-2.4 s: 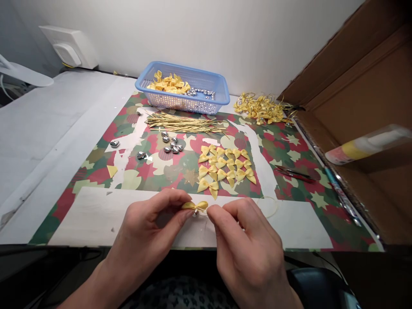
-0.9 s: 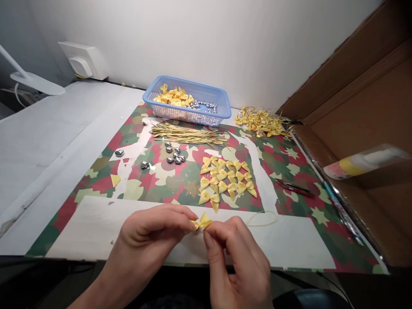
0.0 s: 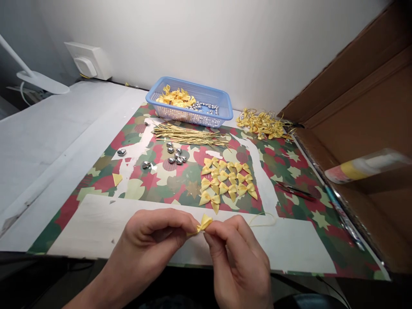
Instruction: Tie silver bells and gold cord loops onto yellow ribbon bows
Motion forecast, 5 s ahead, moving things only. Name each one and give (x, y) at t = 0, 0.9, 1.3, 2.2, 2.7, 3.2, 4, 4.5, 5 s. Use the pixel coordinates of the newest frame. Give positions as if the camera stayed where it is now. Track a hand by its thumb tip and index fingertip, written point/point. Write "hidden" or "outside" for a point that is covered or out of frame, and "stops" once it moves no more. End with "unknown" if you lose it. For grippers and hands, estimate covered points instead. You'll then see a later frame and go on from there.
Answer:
yellow ribbon bow with silver bell: (203, 225) (192, 231) (200, 221) (207, 236) (204, 244) (202, 260) (206, 278) (202, 256) (199, 251)
sewing needle with thread: (203, 231) hidden hidden (295, 157) hidden hidden hidden hidden hidden
left hand: (187, 227)/(198, 231) (184, 221)/(185, 205) (192, 216)/(202, 219) (203, 225)/(207, 233) (208, 244)/(212, 236) (206, 265)/(210, 236) (215, 281)/(213, 265) (205, 263)/(207, 203) (200, 252)/(207, 213)
right hand: (216, 232)/(204, 233) (204, 221)/(193, 226) unknown

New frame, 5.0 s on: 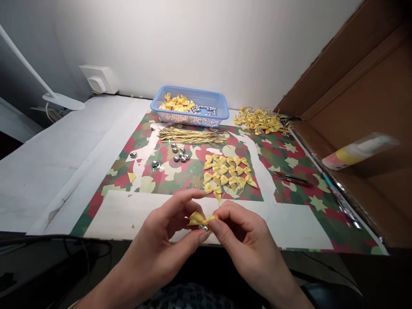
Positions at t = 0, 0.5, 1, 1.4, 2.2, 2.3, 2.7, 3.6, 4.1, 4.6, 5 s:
yellow ribbon bow with silver bell: (203, 221) (224, 209) (214, 216) (216, 209) (205, 206) (206, 204) (210, 204) stops
gold cord: hidden hidden hidden hidden hidden hidden hidden (224, 156) (229, 203) (225, 216) (223, 217)
sewing needle with thread: hidden hidden (228, 202) (231, 200) (239, 196) (242, 187) (253, 181) hidden hidden hidden hidden
left hand: (204, 226)/(208, 194) (209, 227)/(223, 210) (214, 212)/(215, 213) (218, 208)/(217, 207) (196, 199)/(201, 206) (194, 197)/(201, 200) (189, 137)/(189, 135) (212, 146)/(211, 148) (219, 228)/(225, 243) (213, 212)/(218, 218) (220, 215)/(215, 218)
right hand: (211, 215)/(214, 234) (223, 210)/(225, 228) (232, 205)/(223, 207) (220, 205)/(218, 217) (248, 194)/(237, 190) (252, 192)/(242, 186) (272, 185)/(261, 180) (252, 178)/(229, 183) (243, 169)/(226, 176) (237, 199)/(221, 185) (233, 206)/(217, 190)

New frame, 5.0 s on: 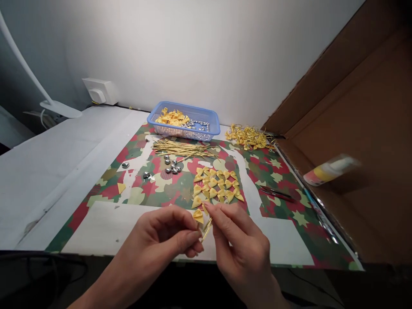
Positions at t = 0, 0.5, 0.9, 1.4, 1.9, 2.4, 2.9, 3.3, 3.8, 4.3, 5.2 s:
gold cord: (207, 230) (201, 227) (199, 229) (200, 236) (198, 237) (199, 231) (198, 232) (198, 233) (200, 233) (201, 231) (197, 231)
left hand: (204, 228)/(200, 231) (204, 232)/(206, 229) (200, 232)/(199, 231) (201, 239)/(194, 232) (201, 241)/(200, 230) (193, 227)/(203, 231) (192, 224)/(198, 235) (190, 228)/(201, 225) (196, 228)/(203, 239) (190, 222)/(200, 229) (189, 214)/(194, 222)
right hand: (218, 219)/(203, 204) (212, 221)/(199, 204) (211, 225)/(198, 207) (212, 229)/(197, 220) (214, 228)/(199, 231) (209, 226)/(203, 241) (209, 229)/(200, 229) (209, 224)/(201, 236) (213, 225)/(203, 237) (214, 224)/(205, 236) (207, 218)/(201, 228)

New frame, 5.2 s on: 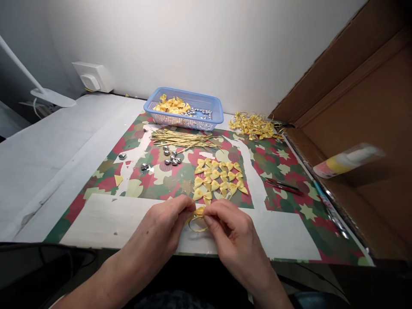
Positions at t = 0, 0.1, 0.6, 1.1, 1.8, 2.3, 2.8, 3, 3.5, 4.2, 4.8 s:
yellow ribbon bow with silver bell: (198, 213) (199, 213) (198, 217) (200, 216) (201, 224) (198, 221) (199, 220) (198, 219) (199, 221) (195, 229) (199, 237)
gold cord: (197, 226) (197, 227) (198, 231) (200, 232) (193, 233) (193, 239) (194, 238) (194, 237) (195, 240) (190, 246) (192, 250)
sewing needle with thread: hidden hidden hidden hidden (225, 213) (203, 223) (203, 223) (203, 223) (204, 226) hidden hidden
left hand: (189, 207)/(195, 216) (190, 208)/(197, 216) (194, 213)/(202, 217) (196, 219)/(202, 218) (200, 223)/(199, 224) (197, 217)/(191, 216) (199, 217)/(193, 216) (199, 215)/(193, 214) (198, 221)/(192, 216) (197, 231)/(191, 227) (201, 240)/(195, 237)
right hand: (208, 212)/(202, 222) (209, 212)/(202, 223) (211, 215)/(203, 225) (212, 218)/(204, 227) (245, 214)/(241, 194) (218, 235)/(203, 225) (223, 232)/(204, 224) (221, 234)/(206, 225) (216, 233)/(205, 227) (212, 235)/(198, 230) (211, 235)/(210, 245)

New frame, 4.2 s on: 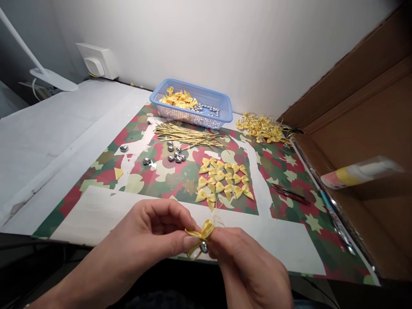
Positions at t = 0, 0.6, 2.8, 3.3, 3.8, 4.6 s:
yellow ribbon bow with silver bell: (202, 238) (205, 246) (183, 224) (231, 280) (221, 304) (199, 256)
gold cord: (194, 255) (195, 259) (188, 243) outside outside (204, 291)
left hand: (202, 239)/(195, 234) (206, 249)/(199, 245) (190, 222)/(186, 218) (233, 280)/(219, 260) (228, 304)/(209, 264) (205, 262)/(206, 260)
right hand: (217, 243)/(202, 237) (215, 242)/(215, 254) (194, 223)/(176, 244) unknown

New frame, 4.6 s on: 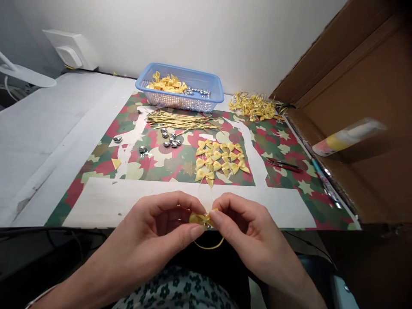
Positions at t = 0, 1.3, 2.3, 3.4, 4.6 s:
yellow ribbon bow with silver bell: (202, 221) (202, 214) (199, 209) (197, 205) (199, 205)
gold cord: (209, 245) (203, 232) (199, 227) (196, 227) hidden
left hand: (208, 223)/(209, 222) (189, 206)/(197, 222) (192, 201)/(194, 217) (188, 199)/(193, 205) (187, 202)/(194, 213)
right hand: (210, 209)/(214, 227) (206, 212)/(203, 216) (213, 200)/(206, 195) (214, 221)/(202, 216) (214, 220)/(201, 219)

